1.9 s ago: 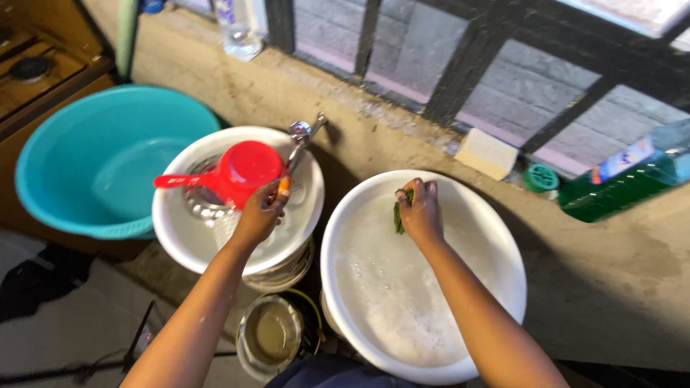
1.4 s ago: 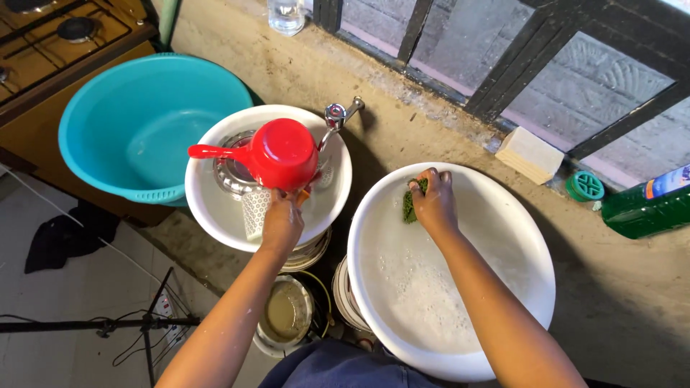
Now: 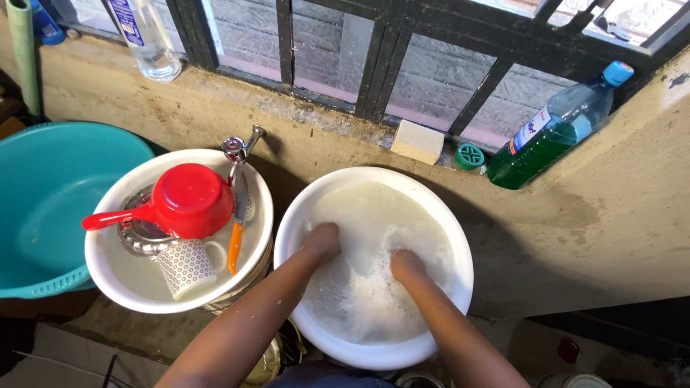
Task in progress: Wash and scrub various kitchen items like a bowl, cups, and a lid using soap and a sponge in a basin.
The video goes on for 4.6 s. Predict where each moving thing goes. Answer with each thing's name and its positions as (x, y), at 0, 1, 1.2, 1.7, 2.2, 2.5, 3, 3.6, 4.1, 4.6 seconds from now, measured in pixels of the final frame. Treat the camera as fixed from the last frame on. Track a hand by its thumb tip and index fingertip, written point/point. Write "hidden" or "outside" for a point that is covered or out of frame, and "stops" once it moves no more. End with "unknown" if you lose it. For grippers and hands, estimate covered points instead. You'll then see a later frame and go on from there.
green mesh scrubber: hidden (411, 244) (411, 251) (389, 231) (380, 236) (374, 239) (384, 253) (384, 226) (372, 211) (346, 264)
cream soap bar: (417, 142) (400, 146) (390, 174) (386, 255) (372, 233) (399, 208) (397, 251) (357, 231) (363, 225) (376, 213)
left hand: (335, 244)/(334, 237) (387, 277)/(401, 257) (372, 259)/(382, 251) (382, 226)/(381, 227) (371, 204)/(397, 217) (371, 203)/(393, 207) (372, 215)/(377, 231) (352, 200)/(379, 224) (349, 218)/(379, 219) (356, 222)/(371, 225)
right hand: (399, 264)/(399, 260) (397, 169)/(394, 130) (375, 195)/(390, 154) (395, 218)/(382, 225) (353, 244)/(386, 204) (382, 212)/(412, 193) (386, 221)/(392, 221) (343, 239)/(372, 205) (353, 222)/(376, 192) (360, 218)/(391, 185)

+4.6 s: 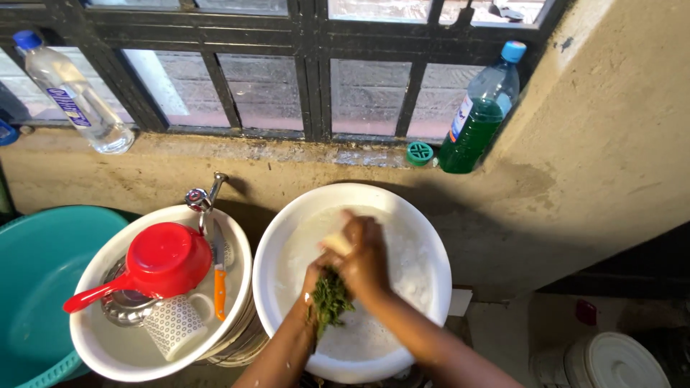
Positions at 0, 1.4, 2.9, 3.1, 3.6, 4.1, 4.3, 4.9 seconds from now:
green mesh scrubber: (330, 296) (330, 237) (318, 266) (322, 251) (308, 265) (304, 304) (315, 295) (347, 247)
cream soap bar: (337, 242) (307, 274) (321, 237) (335, 217) (311, 242) (311, 255) (319, 243) (361, 264)
left hand: (330, 253)/(346, 253) (295, 228)/(331, 224) (314, 237)/(337, 228) (323, 232)/(343, 220) (317, 228)/(336, 217) (293, 224)/(335, 221) (312, 231)/(339, 225) (329, 236)/(330, 219)
right hand: (326, 250)/(347, 212) (294, 294)/(309, 238) (299, 255)/(328, 206) (314, 230)/(332, 198) (318, 241)/(320, 206) (298, 270)/(318, 226) (299, 254)/(322, 212) (365, 227)/(365, 232)

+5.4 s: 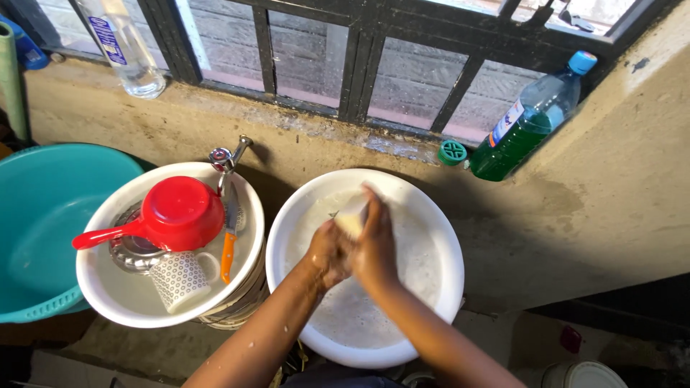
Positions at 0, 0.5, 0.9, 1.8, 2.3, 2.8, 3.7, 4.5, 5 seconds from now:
green mesh scrubber: (334, 217) (349, 234) (341, 248) (318, 241) (362, 234) (362, 251) (362, 279) (332, 238) (354, 232)
cream soap bar: (353, 218) (367, 201) (348, 207) (378, 145) (398, 146) stops
round metal pot lid: hidden hidden hidden hidden hidden hidden (357, 269) (370, 246) (342, 227)
left hand: (343, 217)/(366, 217) (348, 225)/(366, 218) (340, 225)/(354, 229) (307, 220)/(330, 211) (347, 213)/(369, 223) (323, 263)/(320, 260) (339, 263)/(340, 270) (349, 267)/(358, 256) (326, 259)/(330, 244)
right hand: (328, 226)/(367, 187) (349, 212)/(376, 184) (329, 213)/(361, 176) (381, 167)/(370, 123) (360, 239)/(357, 227) (382, 279)/(377, 274) (357, 250)/(357, 249) (332, 217)/(345, 186) (347, 233)/(359, 219)

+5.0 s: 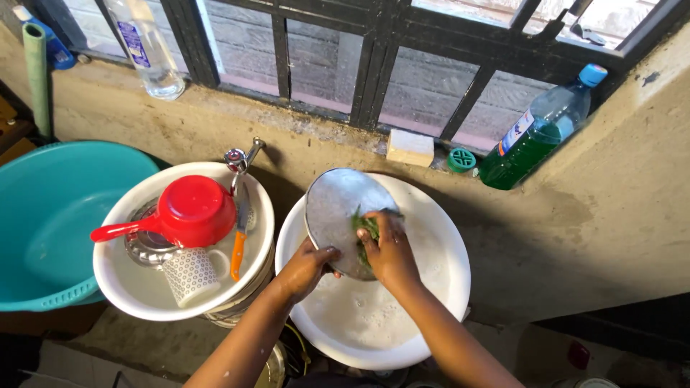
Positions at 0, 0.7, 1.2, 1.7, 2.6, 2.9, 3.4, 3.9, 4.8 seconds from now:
green mesh scrubber: (365, 228) (343, 242) (344, 228) (364, 215) (341, 219) (363, 221) (445, 203) (375, 219) (325, 212)
round metal pot lid: (354, 223) (344, 216) (353, 213) (360, 218) (396, 240) (348, 206) (380, 223) (352, 222) (364, 231)
left hand: (338, 253)/(341, 239) (334, 256)/(341, 244) (335, 251)/(342, 241) (337, 259)/(344, 245) (350, 234)/(371, 247) (323, 212)/(347, 223) (336, 223)/(327, 209) (339, 252)/(341, 234) (348, 268)/(354, 250)
right hand: (359, 228)/(370, 216) (346, 231)/(347, 219) (354, 215)/(352, 191) (387, 201)/(381, 174) (359, 206)/(351, 184) (360, 249)/(366, 206) (426, 200)/(426, 195) (391, 240)/(386, 221) (334, 202)/(326, 178)

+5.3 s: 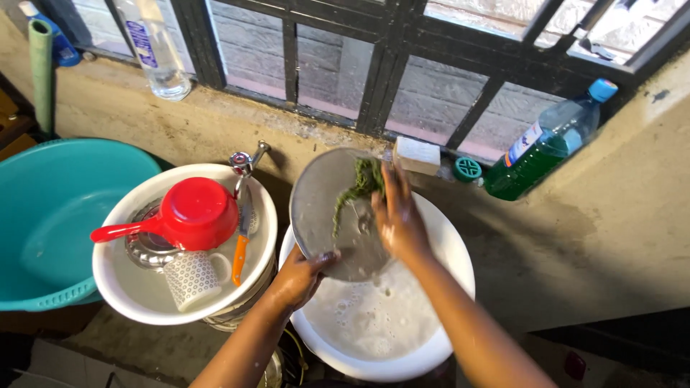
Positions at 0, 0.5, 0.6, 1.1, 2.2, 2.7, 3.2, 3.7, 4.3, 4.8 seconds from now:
green mesh scrubber: (363, 183) (347, 209) (346, 191) (393, 275) (342, 211) (385, 221) (397, 209) (404, 220) (389, 211) (426, 216)
round metal pot lid: (344, 216) (387, 241) (394, 242) (341, 226) (376, 252) (346, 200) (368, 254) (338, 221) (346, 222) (363, 233)
left hand: (337, 256)/(335, 232) (347, 242)/(368, 245) (353, 243)/(375, 245) (311, 232)/(323, 225) (347, 279)/(356, 254) (339, 240)/(329, 220) (338, 263)/(338, 248) (323, 240)/(320, 227) (336, 249)/(328, 230) (346, 256)/(339, 235)
right hand: (375, 202)/(384, 168) (360, 217)/(347, 198) (350, 212)/(345, 188) (411, 267)/(393, 244) (348, 208)/(354, 181) (395, 205)/(392, 206) (399, 202)/(401, 191) (398, 210)/(422, 182) (378, 225)/(395, 193) (424, 214)/(426, 192)

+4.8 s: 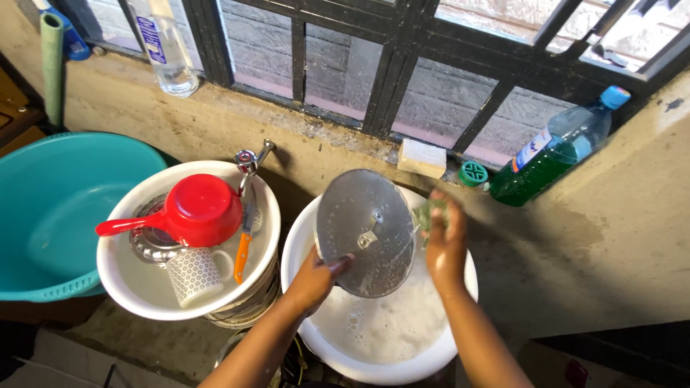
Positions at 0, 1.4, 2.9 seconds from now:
green mesh scrubber: (429, 217) (397, 240) (308, 199)
round metal pot lid: (365, 233) hidden (192, 169)
left hand: (348, 255)/(342, 234) (353, 253)/(346, 240) (150, 188)/(140, 195)
right hand: (428, 214)/(430, 193) (406, 211)/(415, 210) (307, 172)/(321, 163)

